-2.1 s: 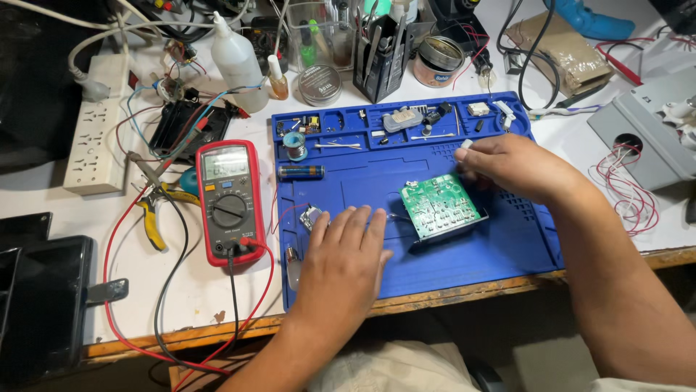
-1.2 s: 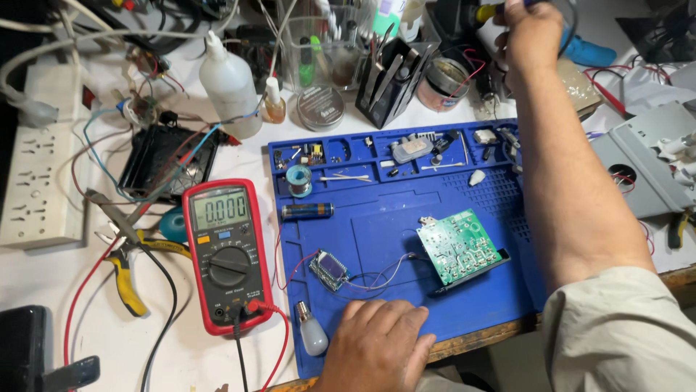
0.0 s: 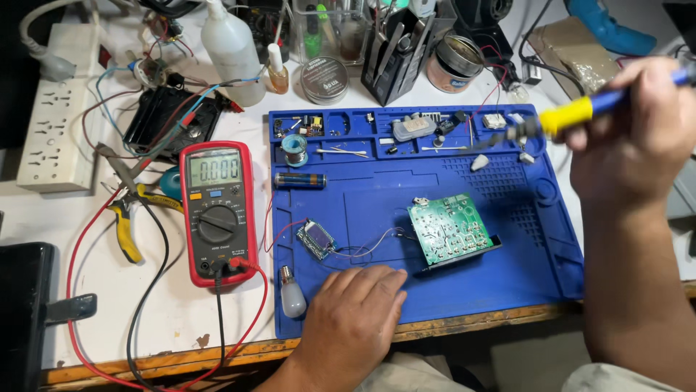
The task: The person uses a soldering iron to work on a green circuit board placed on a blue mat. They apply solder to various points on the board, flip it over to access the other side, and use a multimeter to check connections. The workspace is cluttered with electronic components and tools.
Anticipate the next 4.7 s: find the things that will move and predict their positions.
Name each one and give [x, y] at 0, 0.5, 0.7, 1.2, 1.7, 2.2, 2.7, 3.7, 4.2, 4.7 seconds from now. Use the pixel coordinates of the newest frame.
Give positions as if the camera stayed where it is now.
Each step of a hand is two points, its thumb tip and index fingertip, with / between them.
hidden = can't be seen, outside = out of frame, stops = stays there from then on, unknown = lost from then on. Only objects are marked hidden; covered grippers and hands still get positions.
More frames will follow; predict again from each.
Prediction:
blue and yellow soldering iron: [574, 113] [543, 250] [534, 255] [525, 271] [520, 276] [525, 273] [529, 269] [525, 261] [530, 264] [529, 268]
left hand: [402, 294]/[404, 274] [379, 255]/[397, 217] [379, 246]/[391, 226] [373, 253]/[380, 263] [386, 260]/[378, 272] [375, 255]/[383, 253] [386, 258]/[394, 259] [378, 254]/[384, 254] [400, 247]/[395, 263] [400, 251]/[397, 256]
right hand: [655, 70]/[617, 89] [612, 247]/[587, 250] [602, 254]/[578, 255] [586, 291]/[565, 274] [578, 297]/[571, 282] [588, 297]/[579, 279] [595, 291]/[589, 277] [589, 264]/[582, 264] [598, 271]/[590, 267] [596, 274]/[586, 271]

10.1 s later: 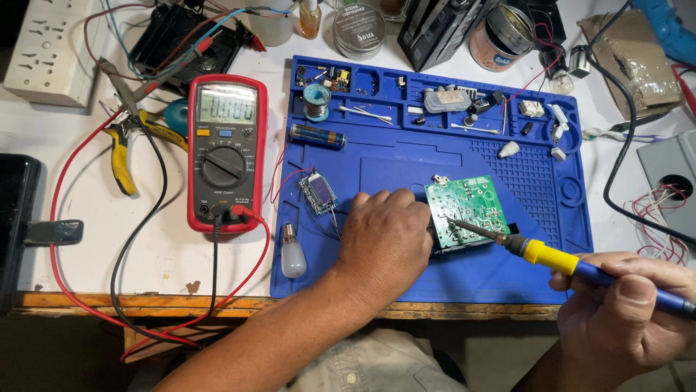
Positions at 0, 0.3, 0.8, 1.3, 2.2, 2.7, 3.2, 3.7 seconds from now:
blue and yellow soldering iron: [559, 260] [554, 263] [558, 263] [559, 257] [556, 259] [562, 258] [583, 265] [607, 266]
green circuit board with black panel: [468, 212] [468, 212] [468, 212] [468, 212] [468, 212] [468, 212] [463, 212] [486, 220]
left hand: [414, 230]/[412, 234] [415, 230]/[412, 234] [416, 230]/[413, 234] [414, 228]/[412, 234] [415, 228]/[414, 234] [415, 231]/[414, 233] [406, 230]/[404, 234] [396, 259]/[403, 254]
right hand: [635, 276]/[620, 273] [627, 288]/[611, 279] [631, 285]/[619, 277] [632, 270]/[620, 267] [630, 277]/[628, 269] [647, 266]/[622, 267] [678, 285]/[644, 281] outside/[652, 270]

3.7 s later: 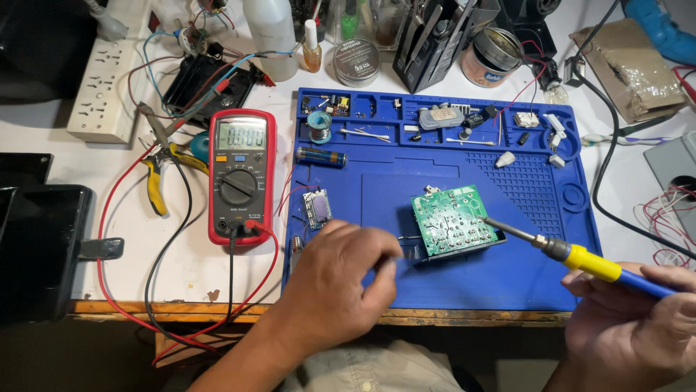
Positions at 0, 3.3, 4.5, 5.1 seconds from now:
blue and yellow soldering iron: [600, 268] [569, 247] [597, 265] [588, 265]
left hand: [388, 264]/[393, 259] [214, 149]/[207, 151] [446, 276]/[468, 266] [454, 284]/[471, 274]
right hand: [695, 302]/[649, 271] [619, 225]/[594, 217] [643, 274]/[627, 261] [633, 276]/[620, 262]

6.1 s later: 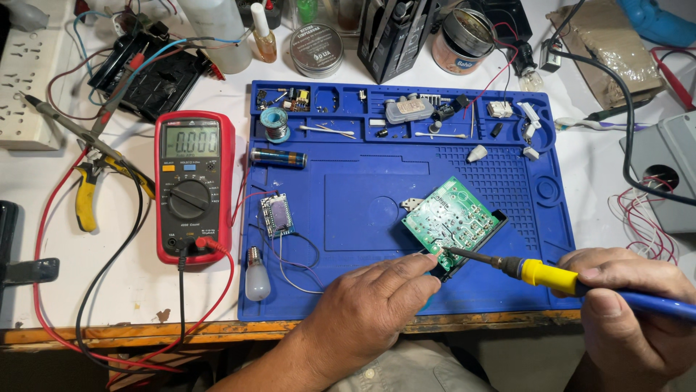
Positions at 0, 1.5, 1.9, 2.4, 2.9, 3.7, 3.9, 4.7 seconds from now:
blue and yellow soldering iron: [557, 278] [563, 278] [554, 277] [552, 281] [555, 263] [559, 253] [559, 253] [570, 256]
left hand: [419, 293]/[436, 281] [418, 296]/[433, 288] [419, 288]/[435, 281] [417, 288]/[435, 280] [416, 288]/[434, 279] [418, 288]/[434, 281] [418, 288]/[433, 281] [404, 283]/[427, 277]
right hand: [601, 299]/[597, 276] [610, 298]/[601, 275] [597, 295]/[588, 272] [595, 298]/[584, 277] [592, 267]/[590, 257] [592, 246]/[587, 243] [590, 246]/[587, 244] [608, 257]/[600, 248]

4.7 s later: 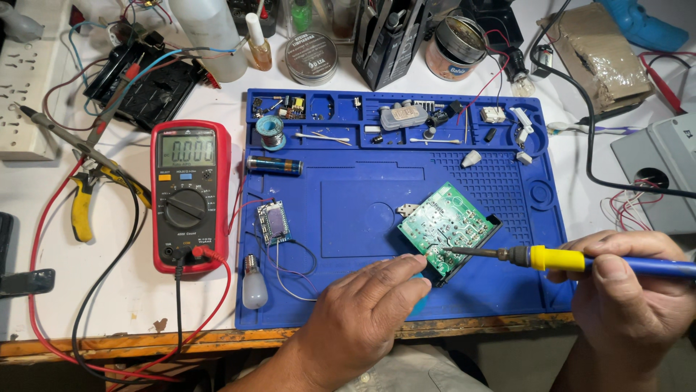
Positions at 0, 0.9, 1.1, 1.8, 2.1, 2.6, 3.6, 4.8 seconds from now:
blue and yellow soldering iron: [565, 260] [614, 261] [637, 264] [600, 256] [596, 257] [596, 264] [590, 265] [590, 263]
green circuit board with black panel: [446, 230] [455, 223] [453, 208] [418, 216] [419, 220] [425, 230] [424, 229] [432, 232]
round teal desoldering wick spool: [418, 301] [375, 250] [375, 250] [375, 250] [375, 250] hidden hidden hidden
left hand: [402, 290]/[425, 284] [442, 272]/[449, 273] [409, 225]/[408, 215] [380, 215]/[384, 201] [378, 217]/[387, 201] [377, 226]/[400, 206] [382, 220]/[395, 203] [391, 233]/[385, 240]
right hand: [603, 262]/[595, 253] [662, 281]/[640, 267] [690, 289]/[654, 264] [635, 274]/[612, 260] [629, 277]/[610, 258] [632, 288]/[601, 265] [631, 288]/[613, 260] [632, 286]/[611, 261]

